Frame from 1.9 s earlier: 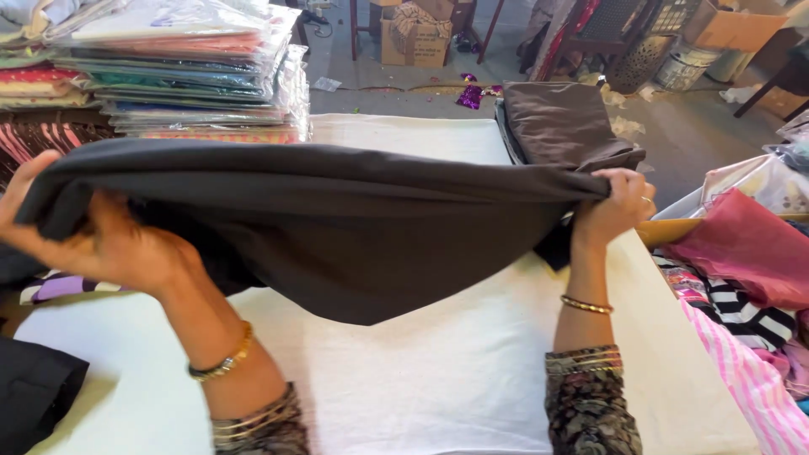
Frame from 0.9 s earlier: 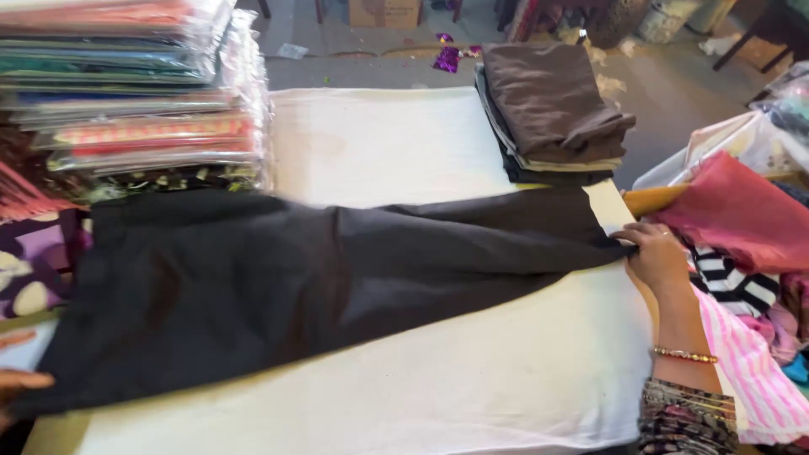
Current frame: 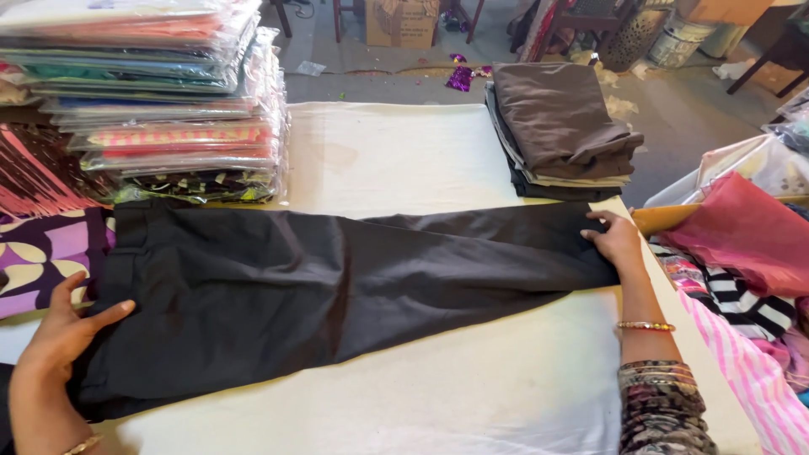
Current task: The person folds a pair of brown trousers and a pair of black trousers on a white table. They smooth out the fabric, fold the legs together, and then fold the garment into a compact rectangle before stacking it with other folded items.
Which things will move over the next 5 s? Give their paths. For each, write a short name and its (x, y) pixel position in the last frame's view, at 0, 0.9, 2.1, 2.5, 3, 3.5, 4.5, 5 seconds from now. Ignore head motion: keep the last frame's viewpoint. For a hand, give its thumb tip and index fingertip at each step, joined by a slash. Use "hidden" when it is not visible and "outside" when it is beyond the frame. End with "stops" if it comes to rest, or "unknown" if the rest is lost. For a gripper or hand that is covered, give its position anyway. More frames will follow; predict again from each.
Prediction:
black trousers: (335, 288) (336, 285) (339, 280) (336, 282) (332, 282) (324, 280) (335, 276) (341, 273)
left hand: (130, 308)/(81, 276) (118, 312)/(112, 293) (121, 307)/(117, 289) (120, 324)/(116, 296) (124, 340)/(119, 311) (135, 321)/(118, 297) (137, 329)/(133, 297) (133, 341)/(133, 301)
right hand: (585, 231)/(593, 215) (606, 234)/(614, 218) (631, 290)/(613, 225) (618, 262)/(611, 233) (614, 253)/(613, 231) (589, 244)/(597, 218) (612, 253)/(619, 236) (606, 254)/(610, 232)

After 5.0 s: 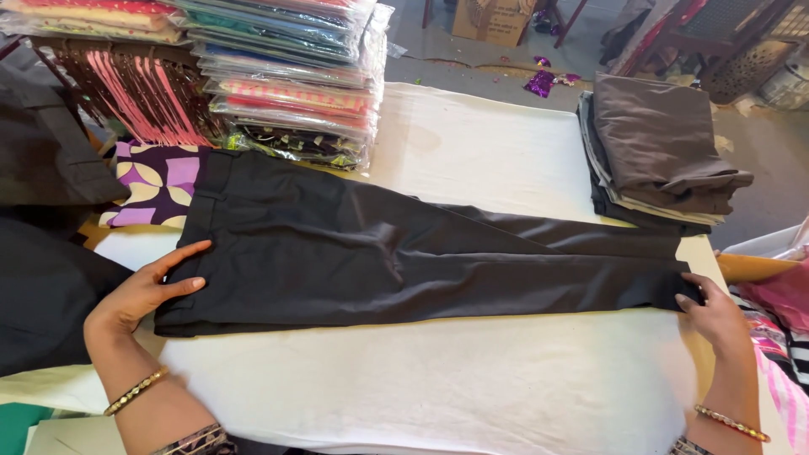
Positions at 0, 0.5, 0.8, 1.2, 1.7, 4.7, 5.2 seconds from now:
black trousers: (398, 259) (395, 259) (392, 259) (391, 260) (396, 254) (395, 293) (403, 292)
left hand: (205, 284)/(209, 246) (200, 287)/(203, 249) (201, 285)/(203, 245) (202, 288)/(208, 248) (199, 286)/(199, 245) (191, 303)/(187, 277) (231, 199)/(223, 189)
right hand: (676, 296)/(686, 274) (683, 295)/(689, 278) (685, 295)/(692, 278) (677, 301)/(685, 278) (676, 285)/(682, 277) (715, 307)/(729, 301) (653, 275)/(685, 262)

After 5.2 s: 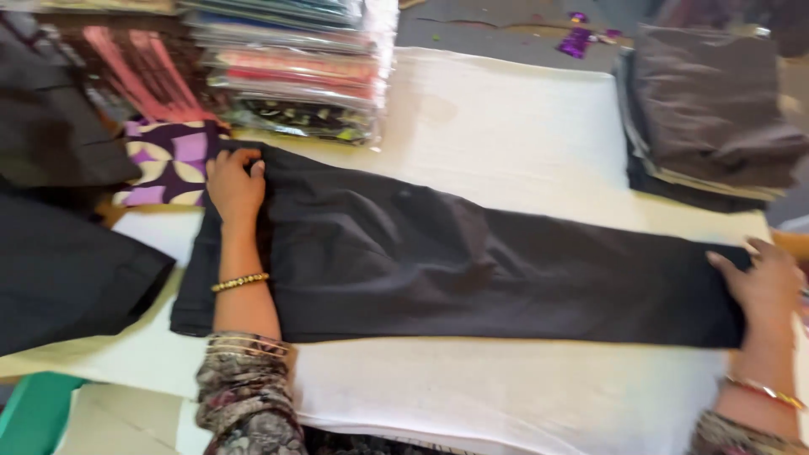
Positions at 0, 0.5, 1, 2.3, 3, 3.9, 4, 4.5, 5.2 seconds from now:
black trousers: (430, 263) (435, 262) (436, 267) (439, 258) (441, 250) (433, 258) (425, 258) (419, 255) (426, 260)
left hand: (263, 164)/(254, 154) (261, 160)/(222, 157) (257, 170)/(222, 164) (455, 266)/(464, 221) (231, 254)/(213, 230) (217, 258)/(183, 243) (217, 258)/(182, 247) (190, 269)/(169, 257) (489, 281)/(508, 239)
right hand: (709, 257)/(750, 246) (718, 274)/(754, 273) (724, 274)/(760, 271) (714, 260)/(739, 242) (706, 307)/(730, 273) (752, 353)/(733, 312) (752, 348)/(737, 316) (773, 336)/(764, 321) (505, 295)/(504, 254)

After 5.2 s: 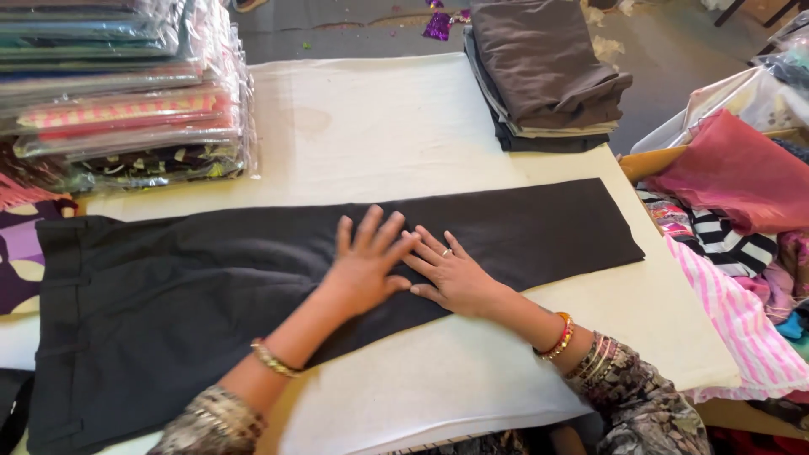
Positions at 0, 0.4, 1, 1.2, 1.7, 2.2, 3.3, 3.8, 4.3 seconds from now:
black trousers: (335, 281) (309, 277) (272, 288) (270, 294) (264, 296) (334, 277) (444, 260) (442, 259) (451, 256)
left hand: (403, 279)/(407, 234) (354, 266)/(343, 216) (328, 234)/(341, 221) (313, 225)/(316, 213) (295, 276)/(288, 222) (279, 277)/(275, 218) (287, 208)/(286, 175) (288, 231)/(279, 215) (278, 203)/(266, 199)
right hand: (422, 288)/(408, 248) (588, 221)/(614, 199) (437, 242)/(441, 181) (410, 249)/(405, 192) (430, 250)/(440, 192) (493, 216)/(485, 174) (320, 231)/(303, 166) (313, 229)/(306, 216) (341, 194)/(344, 188)

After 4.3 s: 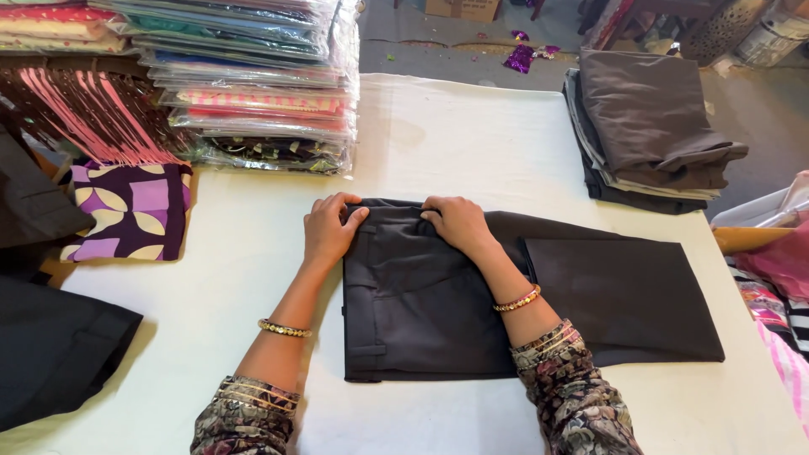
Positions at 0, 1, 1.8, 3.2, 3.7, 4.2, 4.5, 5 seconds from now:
left hand: (366, 210)/(356, 204) (358, 206)/(355, 191) (358, 207)/(345, 176) (378, 231)/(377, 205) (381, 230)/(402, 202) (435, 264)/(436, 225) (432, 250)/(438, 216) (471, 227)/(478, 211)
right hand: (423, 212)/(425, 207) (368, 212)/(372, 180) (367, 241)/(362, 201) (407, 365)/(385, 349) (404, 409)/(380, 358) (433, 419)/(416, 358) (430, 417)/(414, 360) (427, 417)/(409, 362)

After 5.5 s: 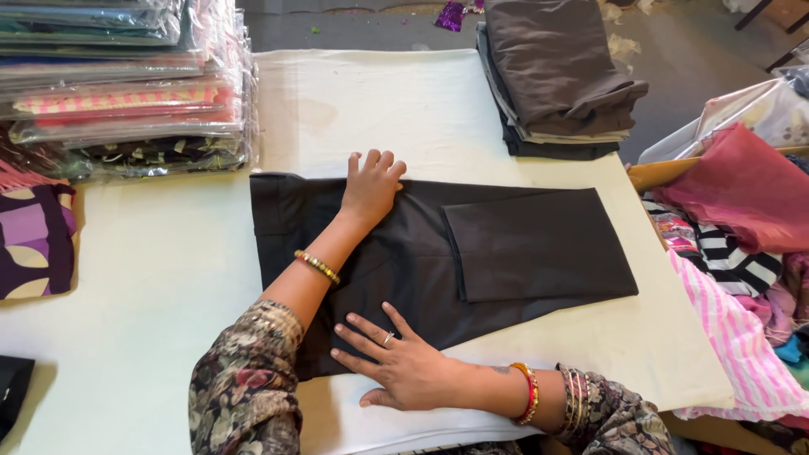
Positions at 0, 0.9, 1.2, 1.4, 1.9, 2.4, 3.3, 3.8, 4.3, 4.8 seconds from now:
black trousers: (442, 262) (444, 262) (442, 263) (443, 260) (437, 263) (438, 267) (413, 265) (415, 269) (340, 280) (339, 277)
left hand: (399, 185)/(397, 174) (365, 291)/(366, 235) (360, 291)/(362, 238) (363, 295)/(367, 246) (352, 262)/(359, 246) (335, 246)/(352, 240) (310, 274)/(311, 223) (338, 274)/(331, 230) (265, 234)/(316, 236) (279, 266)/(248, 211)
right hand: (361, 403)/(338, 352) (545, 224)/(561, 192) (600, 224)/(633, 198) (604, 226)/(628, 207) (470, 254)/(479, 208) (486, 247)/(477, 213) (530, 229)/(558, 186) (530, 241)/(533, 197) (305, 303)/(281, 233) (327, 308)/(312, 256)

